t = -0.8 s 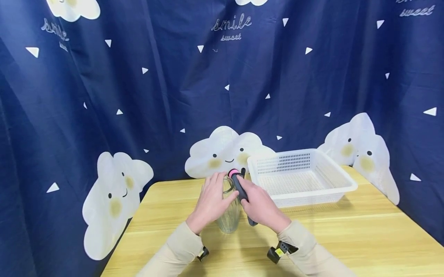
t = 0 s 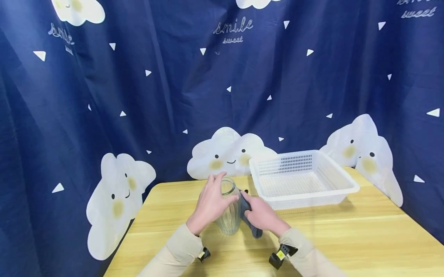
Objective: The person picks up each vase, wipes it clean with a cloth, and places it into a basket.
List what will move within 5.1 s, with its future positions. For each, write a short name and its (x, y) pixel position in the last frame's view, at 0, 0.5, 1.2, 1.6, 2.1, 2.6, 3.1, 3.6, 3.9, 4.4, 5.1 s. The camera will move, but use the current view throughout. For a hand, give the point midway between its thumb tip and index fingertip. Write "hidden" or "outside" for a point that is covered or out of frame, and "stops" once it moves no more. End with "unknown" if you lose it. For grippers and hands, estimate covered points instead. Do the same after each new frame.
dark gray cloth with pink patch: (248, 214) (245, 201) (248, 217) (243, 197) (247, 225) (245, 201) (246, 212) (247, 220) (246, 205) stops
right hand: (242, 200) (239, 191) (242, 202) (239, 187) (240, 210) (240, 189) (238, 199) (240, 206) (240, 192) stops

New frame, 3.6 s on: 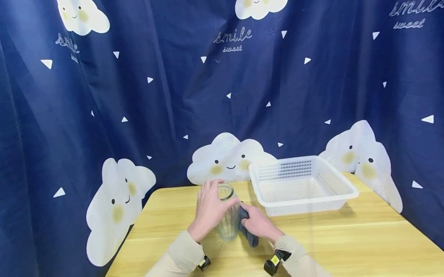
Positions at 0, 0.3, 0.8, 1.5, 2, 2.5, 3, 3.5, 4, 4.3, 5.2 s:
dark gray cloth with pink patch: (246, 225) (245, 210) (246, 213) (246, 212) (245, 208) (246, 227) (242, 197) (244, 219) (244, 221) (242, 198) (245, 227)
right hand: (240, 211) (239, 196) (239, 201) (240, 198) (238, 197) (240, 212) (239, 186) (238, 206) (239, 207) (240, 188) (240, 211)

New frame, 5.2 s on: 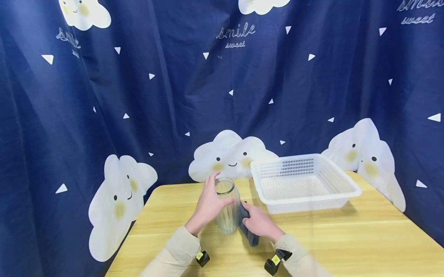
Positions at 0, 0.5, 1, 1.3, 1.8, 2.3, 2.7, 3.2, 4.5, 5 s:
dark gray cloth with pink patch: (247, 225) (243, 198) (246, 227) (247, 219) (243, 198) (245, 226) (247, 216) (243, 200) (243, 203) (246, 225)
right hand: (241, 209) (239, 187) (240, 213) (240, 205) (237, 188) (238, 211) (241, 202) (239, 190) (238, 193) (239, 211)

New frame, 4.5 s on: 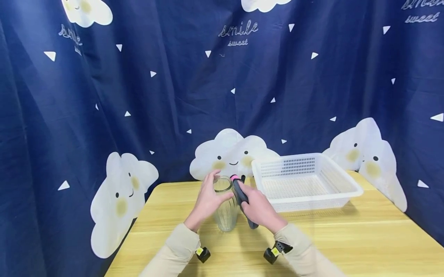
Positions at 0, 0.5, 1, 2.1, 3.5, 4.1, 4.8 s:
dark gray cloth with pink patch: (243, 202) (246, 224) (243, 198) (246, 221) (257, 222) stops
right hand: (239, 192) (240, 210) (240, 187) (240, 208) (257, 202) (322, 171) (345, 176)

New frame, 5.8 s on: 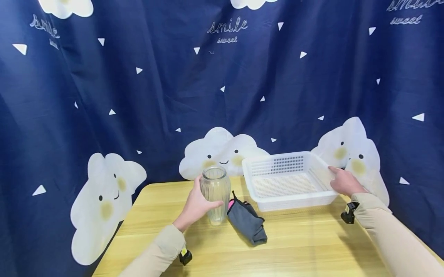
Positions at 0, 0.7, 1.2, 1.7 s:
clear ribbed glass vase: (216, 195) (251, 153) (280, 152) (288, 164)
left hand: (212, 187) (251, 143) (287, 145) (293, 161)

